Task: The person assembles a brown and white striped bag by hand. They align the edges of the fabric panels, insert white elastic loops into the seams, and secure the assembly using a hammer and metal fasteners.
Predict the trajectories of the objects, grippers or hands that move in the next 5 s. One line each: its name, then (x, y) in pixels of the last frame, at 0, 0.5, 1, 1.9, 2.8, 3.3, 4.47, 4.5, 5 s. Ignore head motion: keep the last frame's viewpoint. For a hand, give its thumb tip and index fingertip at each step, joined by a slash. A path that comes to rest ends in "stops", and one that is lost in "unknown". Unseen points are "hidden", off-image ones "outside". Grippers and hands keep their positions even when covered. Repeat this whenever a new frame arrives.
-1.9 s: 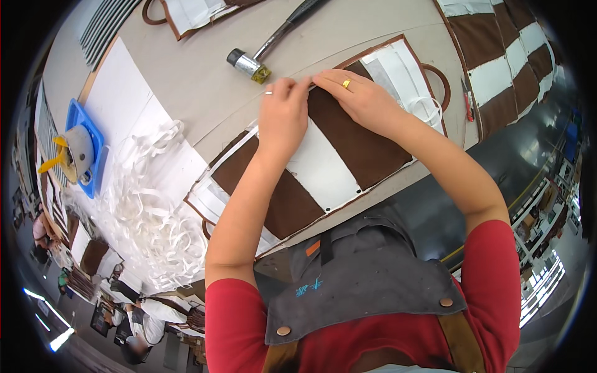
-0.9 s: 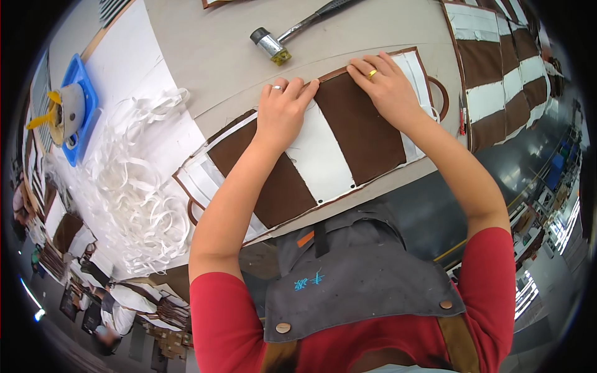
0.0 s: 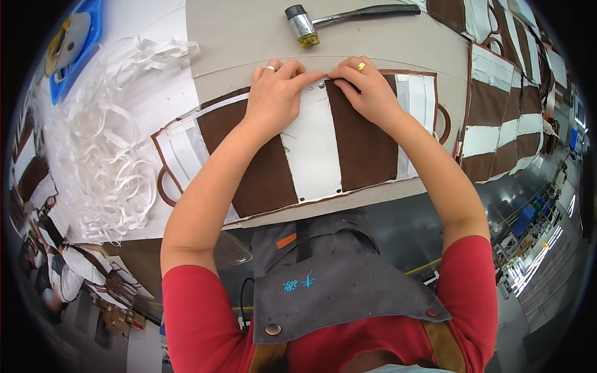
left hand: (298, 84)/(318, 77) (293, 87)/(315, 79) (277, 91)/(288, 83) (248, 95)/(256, 88) (246, 101)/(268, 87) (247, 104)/(271, 88) (231, 103)/(232, 93) (232, 102)/(232, 93) (244, 95)/(244, 91)
right hand: (340, 83)/(333, 77) (354, 78)/(352, 59) (328, 89)/(312, 78) (283, 90)/(271, 86) (299, 90)/(284, 72) (312, 98)/(291, 87) (265, 97)/(254, 87) stops

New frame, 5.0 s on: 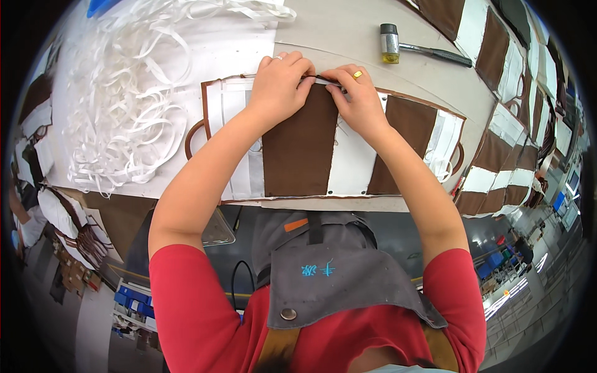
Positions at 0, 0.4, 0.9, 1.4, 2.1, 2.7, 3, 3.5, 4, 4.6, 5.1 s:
brown and white striped bag panel: (354, 145) (355, 144) (357, 144) (355, 144) (356, 143) (351, 142) (350, 142) (345, 139) (337, 134) stops
left hand: (308, 79)/(310, 75) (288, 86)/(308, 79) (290, 91)/(311, 82) (278, 75)/(288, 62) (270, 84)/(290, 80) (259, 83)/(271, 79) (252, 85)/(262, 76) (230, 87)/(232, 75) (219, 108)/(221, 97) stops
right hand: (331, 87)/(324, 76) (335, 96)/(321, 82) (338, 101)/(325, 78) (330, 89)/(331, 68) (323, 93)/(310, 76) (297, 89)/(286, 80) (293, 93)/(282, 83) (257, 86)/(250, 79) (239, 83)/(231, 81) (252, 88)/(227, 84) (260, 83)/(246, 80)

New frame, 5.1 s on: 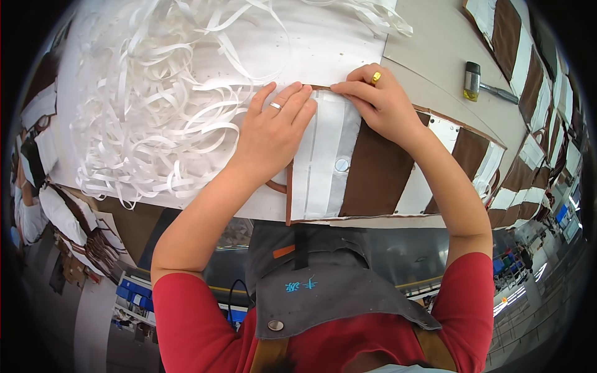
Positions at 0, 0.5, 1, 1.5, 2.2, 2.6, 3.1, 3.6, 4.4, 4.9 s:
left hand: (296, 115)/(308, 101) (294, 113)/(316, 93) (312, 119)/(319, 90) (319, 121)/(332, 90) (327, 120)/(347, 92) (337, 129)/(349, 94) (344, 132)/(352, 93) (349, 131)/(365, 105) (362, 137)/(370, 108) (392, 142)/(407, 120)
right hand: (351, 95)/(338, 88) (354, 101)/(333, 88) (356, 99)/(347, 88) (362, 105)/(347, 95) (375, 107)/(363, 95) (382, 109)/(371, 96) (383, 113)/(369, 95) (427, 113)/(423, 99) (425, 128)/(423, 113) (480, 89)/(483, 74)

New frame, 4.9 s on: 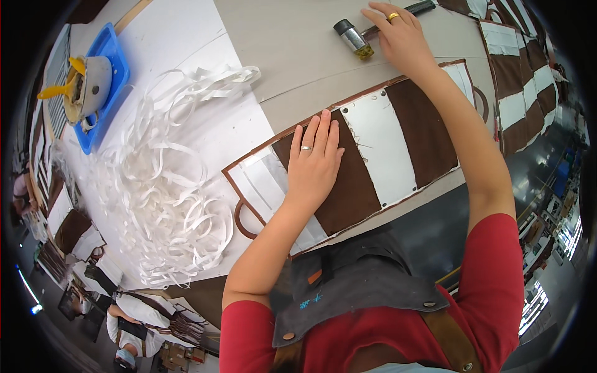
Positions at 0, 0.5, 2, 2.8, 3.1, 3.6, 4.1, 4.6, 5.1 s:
yellow-tipped mallet with black handle: (377, 29) (377, 29) (377, 29) (377, 29) (377, 29) (377, 29) (377, 28) (385, 83) (387, 99)
left hand: (337, 148)/(333, 122) (346, 144)/(333, 115) (342, 138)/(334, 112) (343, 142)/(332, 116) (342, 144)/(333, 119) (339, 140)/(331, 118) (328, 127)/(331, 110) stops
right hand: (378, 32)/(364, 18) (337, 108)/(337, 102) (339, 96)/(338, 91) (350, 110)/(340, 109) (354, 121)/(339, 114) (385, 35)/(369, 17) (391, 29)/(378, 12) (400, 98)/(385, 70) (403, 126)/(387, 92)

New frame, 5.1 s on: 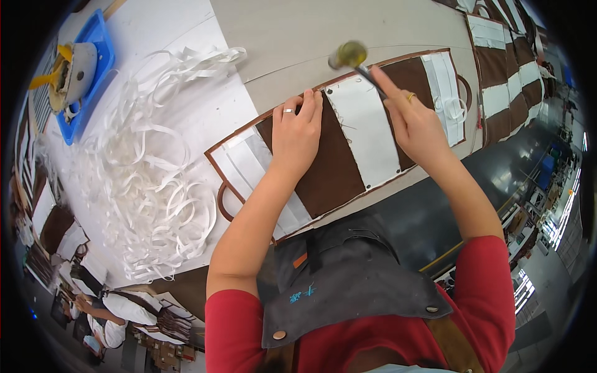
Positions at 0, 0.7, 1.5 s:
right hand: (388, 107)/(373, 72) (379, 107)/(367, 71) (369, 116)/(359, 83)

